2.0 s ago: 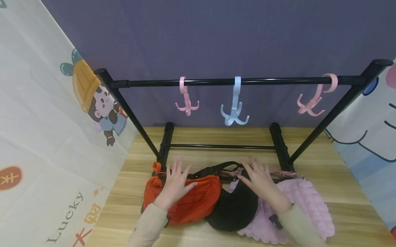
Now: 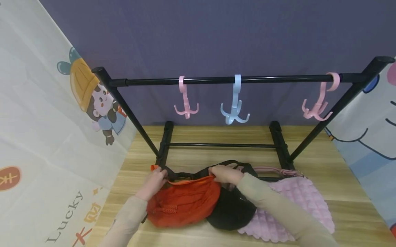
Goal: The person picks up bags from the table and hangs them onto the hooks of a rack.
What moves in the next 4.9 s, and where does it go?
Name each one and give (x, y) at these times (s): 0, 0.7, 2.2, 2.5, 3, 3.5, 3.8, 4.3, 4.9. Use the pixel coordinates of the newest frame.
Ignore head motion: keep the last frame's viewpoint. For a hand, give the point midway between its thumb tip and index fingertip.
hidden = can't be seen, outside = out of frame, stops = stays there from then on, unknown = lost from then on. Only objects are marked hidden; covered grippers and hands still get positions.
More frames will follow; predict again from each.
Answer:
orange waist bag: (184, 202) (183, 204) (186, 198) (189, 193) (194, 186) (195, 183) (194, 176) (193, 169) (189, 157)
left hand: (167, 181) (165, 174) (161, 167) (161, 167) (162, 168) (166, 164) (168, 159) (165, 147) (158, 120)
right hand: (214, 181) (213, 180) (212, 175) (215, 174) (216, 164) (214, 155) (211, 150) (210, 136) (205, 124)

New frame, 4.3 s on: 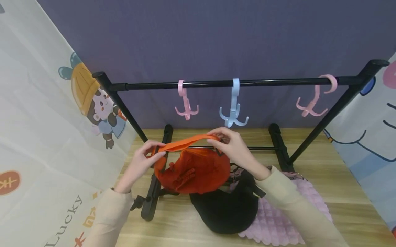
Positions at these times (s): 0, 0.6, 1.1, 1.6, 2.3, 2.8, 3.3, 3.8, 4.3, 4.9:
orange waist bag: (193, 172) (189, 159) (188, 152) (187, 147) (188, 145) (186, 143) (186, 143) (185, 143) (187, 143) (188, 146)
left hand: (165, 150) (158, 123) (159, 105) (161, 99) (167, 95) (164, 93) (166, 92) (166, 90) (167, 91) (168, 98)
right hand: (209, 138) (204, 126) (202, 115) (201, 110) (202, 110) (200, 107) (199, 110) (197, 111) (199, 108) (203, 109)

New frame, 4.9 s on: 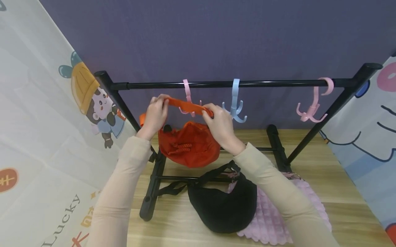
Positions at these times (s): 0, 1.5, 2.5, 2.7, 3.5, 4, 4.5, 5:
left hand: (170, 97) (165, 118) (167, 123) (168, 123) (182, 142) (199, 161) (211, 178) (216, 184)
right hand: (204, 109) (191, 117) (195, 119) (196, 119) (210, 142) (225, 153) (232, 161) (236, 165)

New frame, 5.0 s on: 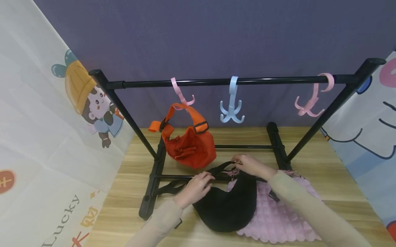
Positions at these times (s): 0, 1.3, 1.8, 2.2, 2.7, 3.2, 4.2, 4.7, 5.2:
black crescent bag: (225, 211) (226, 212) (227, 214) (226, 217) (228, 223) (228, 228) (226, 228) (226, 222) (229, 217)
left hand: (215, 183) (212, 181) (212, 183) (212, 184) (214, 183) (217, 184) (217, 179) (215, 174) (214, 166)
right hand: (236, 164) (234, 166) (233, 164) (233, 164) (235, 170) (235, 178) (230, 179) (234, 175) (240, 165)

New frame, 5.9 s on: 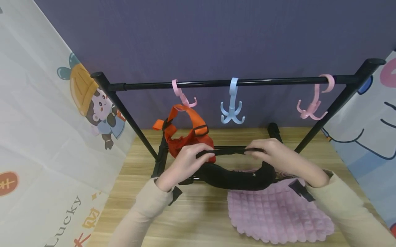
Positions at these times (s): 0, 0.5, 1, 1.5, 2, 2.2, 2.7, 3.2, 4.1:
black crescent bag: (235, 179) (236, 177) (236, 168) (236, 160) (237, 161) (236, 162) (237, 163) (236, 164) (232, 162)
left hand: (216, 155) (216, 139) (215, 124) (216, 113) (217, 112) (217, 112) (218, 114) (219, 115) (213, 112)
right hand: (249, 154) (251, 139) (250, 124) (251, 115) (251, 113) (251, 114) (251, 115) (250, 115) (243, 113)

